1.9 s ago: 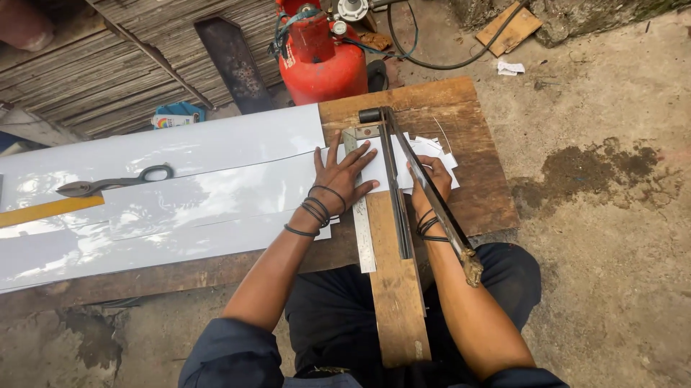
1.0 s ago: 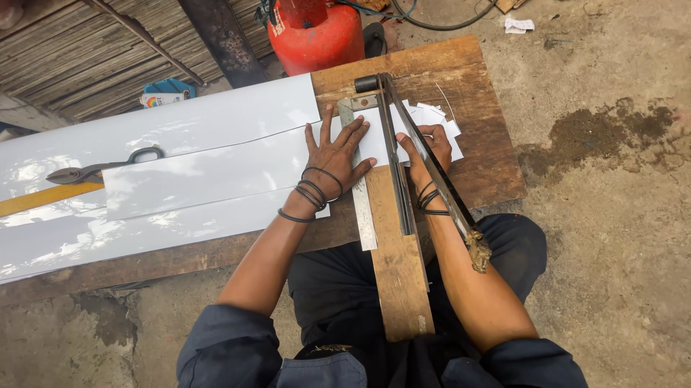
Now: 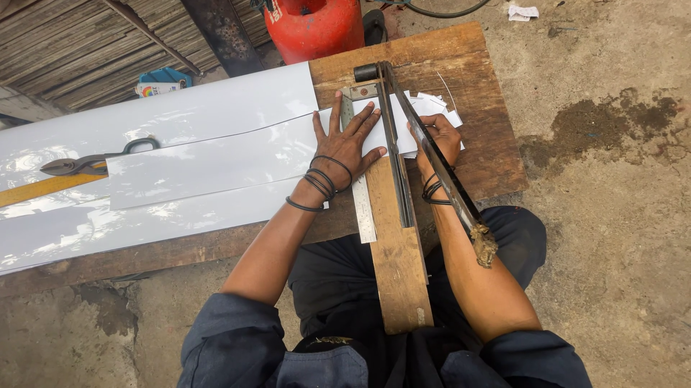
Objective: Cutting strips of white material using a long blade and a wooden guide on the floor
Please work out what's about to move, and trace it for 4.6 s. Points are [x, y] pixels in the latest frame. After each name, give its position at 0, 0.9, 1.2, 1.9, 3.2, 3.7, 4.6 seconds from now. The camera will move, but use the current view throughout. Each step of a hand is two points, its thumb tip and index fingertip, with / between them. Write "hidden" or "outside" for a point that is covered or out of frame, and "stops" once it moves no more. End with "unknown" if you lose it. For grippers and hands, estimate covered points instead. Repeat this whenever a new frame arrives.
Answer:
long black cutter blade lever: [437, 162] [403, 186] [395, 145] [458, 157] [458, 157] [458, 157] [403, 180]
small white rectangular template piece: [421, 111] [366, 212] [366, 161] [425, 119] [425, 116] [425, 116] [370, 198]
right hand: [412, 127]/[417, 123] [381, 214]/[383, 209] [392, 166]/[389, 147] [422, 129]/[420, 127] [419, 126]/[421, 126] [419, 128]/[419, 127] [385, 201]/[387, 194]

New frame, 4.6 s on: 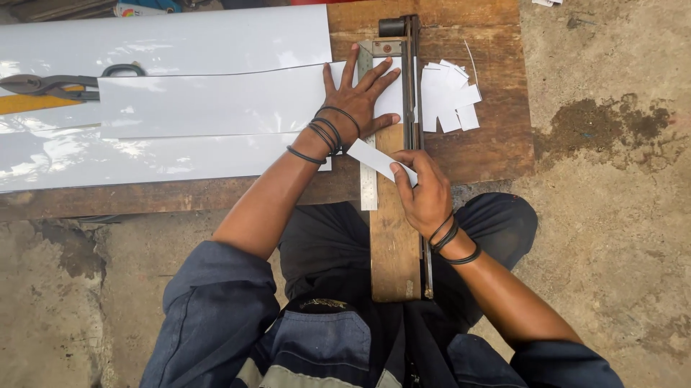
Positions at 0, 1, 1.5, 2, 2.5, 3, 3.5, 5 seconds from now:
long black cutter blade lever: [418, 145] [477, 132] [477, 132] [477, 132] [477, 132] [477, 132] hidden [500, 135]
long white sheet strip: [254, 103] [268, 102] [268, 109] [275, 105] [278, 102] [279, 104] [276, 105] [283, 104]
small white rectangular template piece: [380, 161] [436, 86] [432, 90] [431, 86] [437, 84] [436, 83] hidden [440, 83]
right hand: [395, 165]/[398, 158] [437, 104]/[438, 93] [430, 102]/[436, 97] [425, 101]/[437, 94] [431, 99]/[439, 92] [436, 100]/[437, 93] unknown

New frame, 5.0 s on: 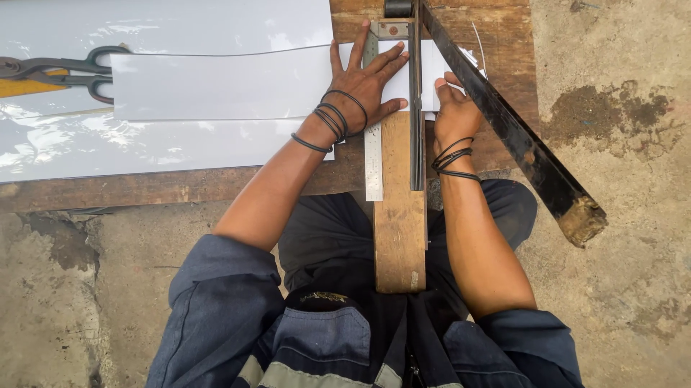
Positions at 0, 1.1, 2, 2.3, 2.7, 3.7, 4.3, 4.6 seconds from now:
long black cutter blade lever: [507, 121] [507, 121] [507, 121] [478, 202] [422, 141] [517, 131] stops
long white sheet strip: [274, 85] [282, 82] [284, 81] [275, 82] [265, 83] [291, 81] stops
small white rectangular template piece: [445, 65] [445, 62] [521, 21] [384, 86] [380, 172] [447, 66] stops
left hand: [404, 100]/[406, 50] [407, 97]/[407, 48] [412, 98]/[410, 48] [405, 98]/[391, 66] [403, 100]/[404, 48] [405, 102]/[405, 51] stops
right hand: [442, 85]/[451, 74] [442, 82]/[449, 73] [542, 9]/[543, 5] [416, 81]/[414, 60] [396, 172]/[395, 166] [446, 85]/[451, 79] [448, 82]/[453, 77] [439, 82]/[455, 73]

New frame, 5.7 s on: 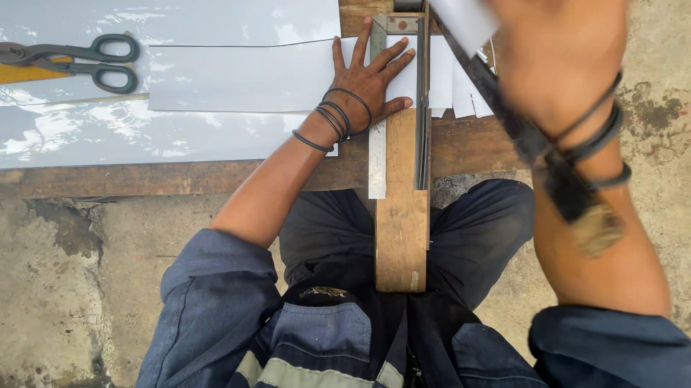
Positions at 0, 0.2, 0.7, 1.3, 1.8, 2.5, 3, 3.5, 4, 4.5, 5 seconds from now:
long black cutter blade lever: [516, 121] [446, 136] [496, 144] [528, 114] [528, 114] [528, 114] [528, 114] [528, 114] [528, 114] [528, 114] [493, 118]
long white sheet strip: [299, 77] [299, 72] [287, 73] [288, 69] [306, 73] [308, 69] [310, 70] [312, 69] [312, 69] [312, 68] [303, 69]
small white rectangular template piece: [464, 19] [386, 149] [434, 45] [477, 37] [459, 55] [456, 53] [458, 53] [459, 53] [458, 53] [459, 50] [443, 23]
left hand: [411, 101]/[411, 51] [407, 101]/[414, 48] [408, 100]/[408, 49] [410, 93]/[409, 43] [420, 93]/[414, 34] [414, 91]/[415, 43] [421, 94]/[418, 29] [415, 85]/[421, 32] [417, 82]/[417, 40] [417, 80]/[418, 36] [412, 82]/[411, 35]
right hand: [497, 33]/[495, 42] [410, 150]/[413, 142] [457, 35]/[461, 28] [488, 51]/[493, 45] [455, 76]/[460, 66] [447, 75]/[459, 68] [450, 73]/[461, 65] [454, 75]/[460, 66] [453, 74]/[461, 66] [452, 71]/[459, 63] outside

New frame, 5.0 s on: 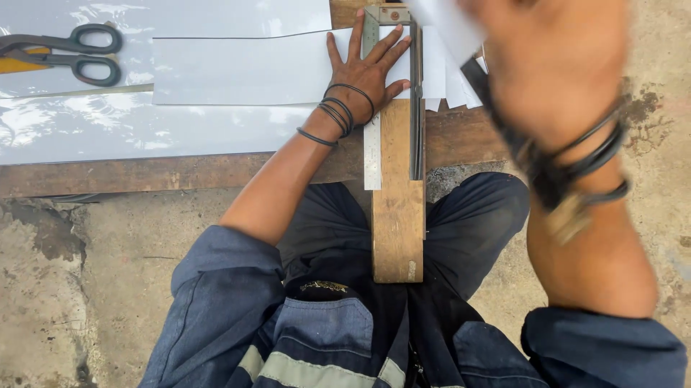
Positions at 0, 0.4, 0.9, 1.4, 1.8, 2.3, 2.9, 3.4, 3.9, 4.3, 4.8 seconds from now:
long black cutter blade lever: [497, 116] [423, 138] [424, 135] [525, 113] [525, 113] [525, 113] [525, 113] [525, 113] [488, 145] [427, 133] [525, 115]
long white sheet strip: [299, 69] [288, 75] [286, 70] [293, 71] [307, 68] [315, 73] [315, 71] [314, 73] [308, 78] [299, 71] [312, 79]
small white rectangular template piece: [448, 24] [378, 162] [376, 158] [502, 20] [452, 53] [453, 57] [450, 56] [449, 57] [409, 41] [380, 156] [421, 100]
left hand: [408, 82]/[407, 36] [405, 86]/[404, 42] [406, 86]/[405, 43] [408, 78]/[408, 35] [407, 88]/[405, 39] [404, 88]/[405, 39] [406, 90]/[406, 40] [407, 91]/[406, 44] [404, 95]/[397, 51] [405, 91]/[405, 42] [403, 94]/[403, 48]
right hand: outside [396, 165]/[404, 159] [393, 170]/[398, 163] [508, 11]/outside [449, 74]/[453, 65] [446, 73]/[454, 69] [444, 75]/[452, 69] [444, 76]/[450, 69] [437, 26]/[445, 15] [396, 161]/[400, 153] unknown

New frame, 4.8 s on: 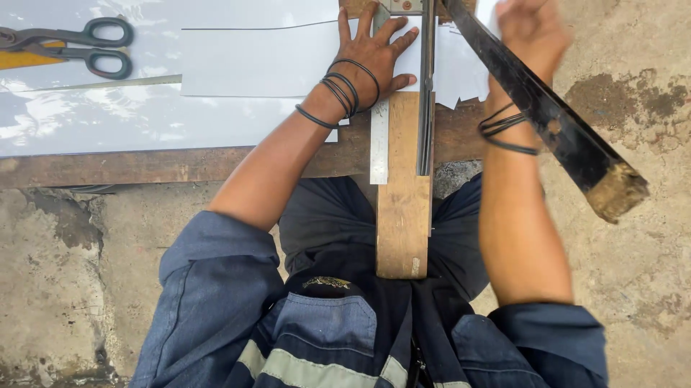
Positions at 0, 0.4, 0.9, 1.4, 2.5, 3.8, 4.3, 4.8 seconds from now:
long black cutter blade lever: [533, 97] [533, 97] [533, 97] [533, 97] [544, 104] [557, 101] stops
long white sheet strip: [313, 60] [321, 55] [326, 54] [326, 53] [322, 49] [330, 45] stops
small white rectangular template piece: [430, 83] [464, 38] [468, 38] [471, 39] outside [476, 29] stops
left hand: [410, 77]/[412, 26] [419, 78]/[422, 23] [416, 76]/[414, 27] [417, 81]/[417, 28] [417, 69]/[421, 20] [416, 70]/[418, 14] [425, 67]/[425, 10] [411, 65]/[414, 14]

